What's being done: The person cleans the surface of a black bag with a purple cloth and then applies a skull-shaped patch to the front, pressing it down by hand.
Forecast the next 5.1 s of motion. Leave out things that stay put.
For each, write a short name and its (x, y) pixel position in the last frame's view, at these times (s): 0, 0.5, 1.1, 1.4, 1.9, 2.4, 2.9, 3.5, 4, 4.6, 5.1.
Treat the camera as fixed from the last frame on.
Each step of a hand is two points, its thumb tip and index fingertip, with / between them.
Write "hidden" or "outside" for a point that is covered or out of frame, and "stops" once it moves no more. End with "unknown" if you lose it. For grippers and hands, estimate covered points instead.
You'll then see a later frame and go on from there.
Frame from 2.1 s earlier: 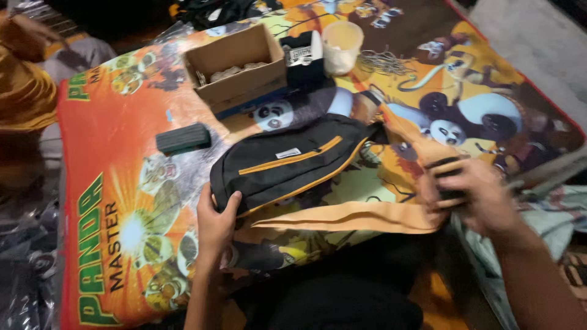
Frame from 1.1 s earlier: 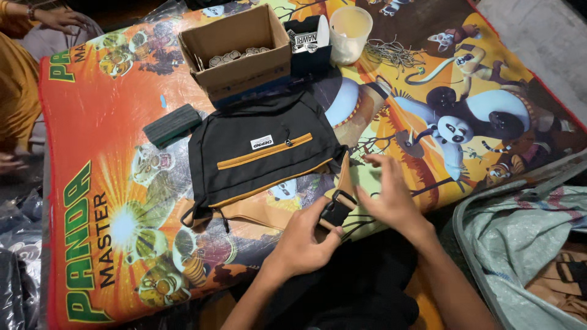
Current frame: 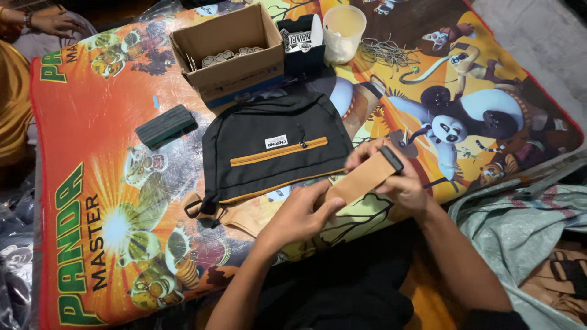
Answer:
black bag with orange zippers and tan strap: (275, 149) (284, 156) (287, 159) (287, 162) (289, 161) (292, 163) (301, 159) (311, 156) (315, 158) (316, 160) (310, 164)
left hand: (343, 203)/(334, 207) (321, 222)/(306, 216) (308, 216)/(304, 197) (306, 223)/(295, 207) (280, 226)/(278, 209) (282, 216)/(273, 208) (277, 194)/(271, 197) (289, 215)/(271, 199) (278, 222)/(264, 203) (283, 221)/(270, 202) (274, 218)/(267, 195)
right hand: (374, 193)/(371, 160) (370, 173)/(369, 141) (386, 157)/(360, 136) (389, 160)/(383, 139) (338, 212)/(334, 193) (337, 184)/(340, 171) (326, 193)/(331, 187) (312, 198)/(320, 190) (319, 198)/(324, 189) (329, 202)/(334, 190) (325, 226)/(347, 221)

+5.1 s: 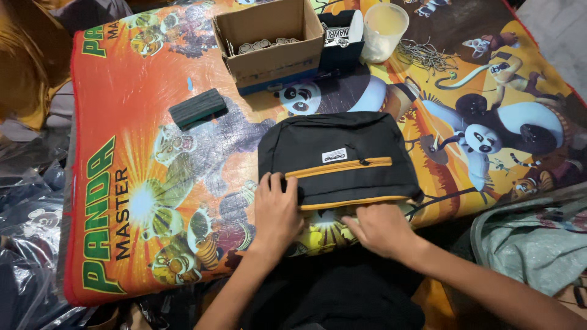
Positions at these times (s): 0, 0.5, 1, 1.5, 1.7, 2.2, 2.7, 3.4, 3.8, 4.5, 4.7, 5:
black bag with orange zippers and tan strap: (336, 160) (331, 160) (329, 155) (327, 164) stops
left hand: (295, 210)/(290, 187) (294, 194)/(297, 185) (340, 186)/(323, 160) (330, 214)/(320, 158) (326, 188)/(321, 152) (326, 182)/(336, 160) stops
right hand: (345, 224)/(366, 222) (344, 175)/(334, 147) (335, 176)/(338, 143) (330, 199)/(333, 152) (328, 191)/(332, 156) (380, 157)/(385, 161) (368, 155)/(377, 147) (372, 175)/(386, 175) (355, 166)/(366, 155) (347, 125)/(361, 126) (345, 121)/(360, 121) (347, 116)/(353, 122)

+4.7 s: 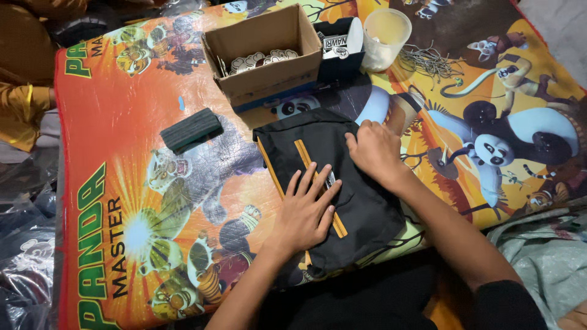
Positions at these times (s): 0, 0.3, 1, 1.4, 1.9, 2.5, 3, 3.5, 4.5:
left hand: (333, 207)/(342, 182) (332, 207)/(341, 182) (332, 208)/(340, 184) (334, 210)/(342, 186) (334, 210)/(342, 186) (334, 210)/(345, 187) (334, 211)/(345, 186) (330, 209)/(333, 171) (302, 213)/(288, 171)
right hand: (349, 135)/(365, 134) (351, 130)/(357, 135) (351, 130)/(364, 124) (363, 136)/(375, 136) (381, 210)/(390, 209) (399, 203)/(403, 200) (368, 205)/(377, 165) (339, 178)/(352, 135) (318, 101)/(320, 88)

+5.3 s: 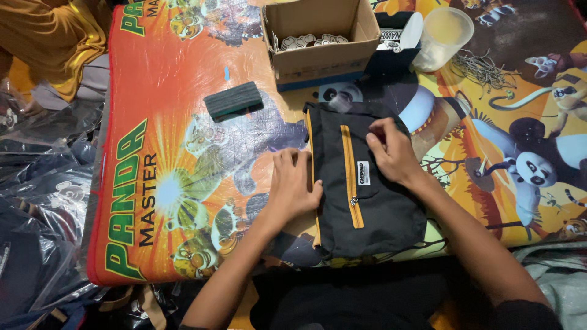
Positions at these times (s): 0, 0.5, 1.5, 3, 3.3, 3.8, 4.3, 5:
purple toothbrush: (367, 114) (352, 177) (352, 156) (348, 125) (353, 128) (366, 153) (359, 175) (355, 189)
left hand: (319, 187)/(309, 157) (314, 162)/(307, 164) (313, 168)/(305, 156) (305, 134)/(302, 136) (313, 136)/(306, 136) (322, 147)/(314, 135) (311, 175)/(313, 162) (313, 199)/(315, 175)
right hand: (370, 136)/(374, 127) (362, 168)/(370, 171) (364, 154)/(373, 153) (359, 126)/(365, 133) (368, 132)/(372, 133) (383, 158)/(385, 156) (377, 172)/(385, 184) (372, 187)/(378, 193)

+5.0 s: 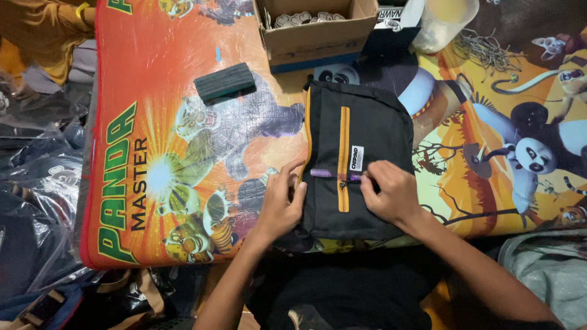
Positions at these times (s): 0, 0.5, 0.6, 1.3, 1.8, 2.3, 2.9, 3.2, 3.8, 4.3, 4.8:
purple toothbrush: (347, 176) (347, 214) (359, 168) (379, 226) (396, 234) (406, 225) (434, 213) (430, 192) (416, 136) (378, 104) (414, 120)
left hand: (303, 185)/(304, 160) (300, 184)/(302, 161) (303, 187)/(304, 163) (340, 194)/(354, 166) (360, 207)/(379, 187) (360, 209)/(379, 188) (369, 214)/(400, 190) (370, 215)/(404, 191) (383, 224)/(405, 197) stops
right hand: (363, 174)/(370, 180) (360, 201)/(369, 209) (380, 169)/(383, 176) (402, 227)/(407, 227) (418, 234)/(430, 237) (428, 226)/(439, 229) (457, 233)/(462, 233) (445, 206)/(450, 204) (425, 151)/(428, 151) (394, 110)/(394, 102) (430, 130)/(432, 119)

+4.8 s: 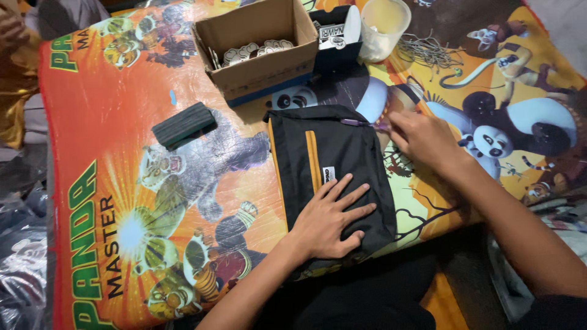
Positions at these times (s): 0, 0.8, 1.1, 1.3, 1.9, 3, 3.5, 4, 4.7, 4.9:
purple toothbrush: (374, 126) (444, 225) (418, 222) (407, 215) (392, 167) (397, 171) (419, 221) (429, 252) (402, 204) (399, 205)
left hand: (361, 237)/(376, 209) (374, 226)/(375, 203) (363, 178)/(387, 162) (364, 168)/(376, 163) (371, 158)/(376, 158) (372, 161)/(379, 159) (377, 172)/(389, 169) (392, 183)/(396, 174) (387, 177)/(385, 168) (383, 179)/(393, 164)
right hand: (392, 134)/(391, 123) (469, 239)/(471, 237) (433, 245)/(428, 235) (418, 235)/(417, 234) (399, 177)/(400, 176) (407, 184)/(407, 183) (431, 240)/(430, 241) (444, 273)/(441, 268) (397, 219)/(396, 225) (399, 218)/(403, 236)

